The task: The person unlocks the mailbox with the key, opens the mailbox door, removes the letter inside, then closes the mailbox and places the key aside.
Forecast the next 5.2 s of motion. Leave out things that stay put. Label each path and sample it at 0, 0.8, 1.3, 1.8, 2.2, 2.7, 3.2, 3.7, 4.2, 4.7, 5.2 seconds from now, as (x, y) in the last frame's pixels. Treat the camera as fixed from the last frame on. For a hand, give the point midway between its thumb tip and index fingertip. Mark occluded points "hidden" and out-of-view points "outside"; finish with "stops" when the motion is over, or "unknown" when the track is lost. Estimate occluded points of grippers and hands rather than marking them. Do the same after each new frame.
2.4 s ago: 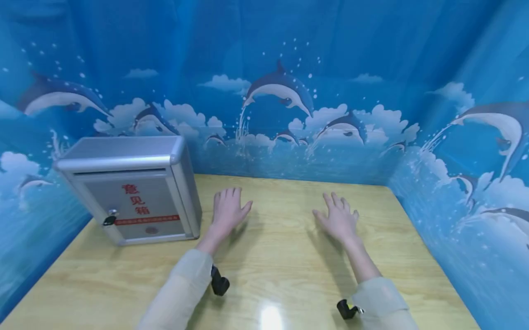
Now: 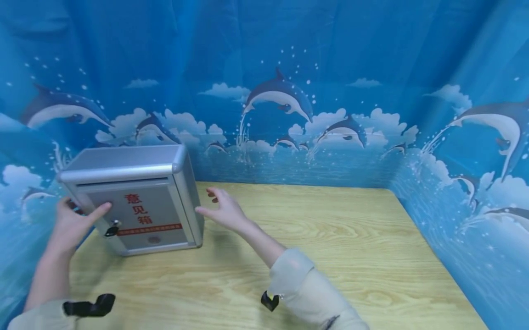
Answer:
silver metal mailbox: (136, 200) (136, 200) (136, 201) (138, 200) (141, 196) (160, 181) (185, 172) (219, 167) (249, 169) (273, 177) (287, 184)
black-headed key: (112, 231) (112, 231) (112, 231) (112, 231) (116, 227) (135, 213) (160, 202) (192, 196) (221, 197) (245, 201) (260, 205)
left hand: (90, 196) (104, 197) (104, 200) (104, 201) (109, 194) (125, 179) (152, 169) (186, 165) (217, 167) (241, 173) (257, 178)
right hand: (200, 198) (182, 202) (182, 202) (182, 202) (186, 198) (205, 184) (227, 175) (255, 174) (281, 179) (301, 186) (311, 191)

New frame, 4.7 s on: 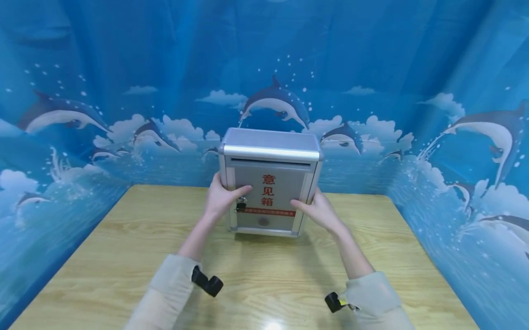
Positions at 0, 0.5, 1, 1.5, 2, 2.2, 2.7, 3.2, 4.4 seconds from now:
silver metal mailbox: (269, 182) (283, 189) stops
black-headed key: (241, 206) (256, 211) stops
left hand: (237, 178) (253, 184) (255, 186) (255, 186) (249, 185) (245, 178) (247, 160) (260, 163) (259, 163)
right hand: (296, 192) (306, 197) (309, 198) (309, 198) (318, 198) (325, 203) (302, 222) (276, 221) (260, 217)

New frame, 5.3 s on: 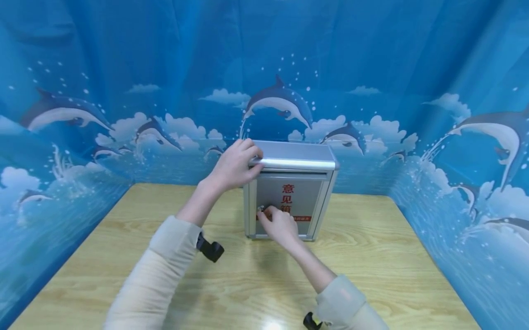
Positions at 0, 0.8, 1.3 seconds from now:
black-headed key: (262, 212) (268, 232) (292, 254)
right hand: (260, 214) (267, 235) (293, 259)

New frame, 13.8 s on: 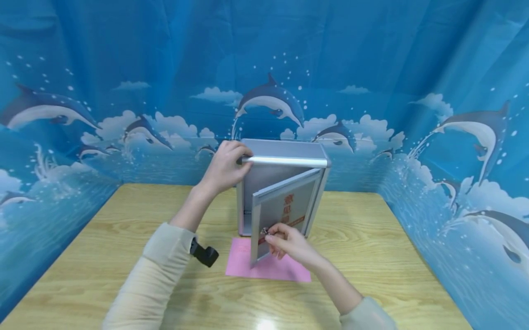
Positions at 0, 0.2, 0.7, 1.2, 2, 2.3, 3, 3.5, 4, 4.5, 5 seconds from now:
black-headed key: (266, 237) (261, 230) (257, 218) (256, 211) stops
right hand: (266, 237) (261, 233) (255, 221) (253, 215) (253, 213) (256, 215) (250, 215) (252, 217) (252, 214) stops

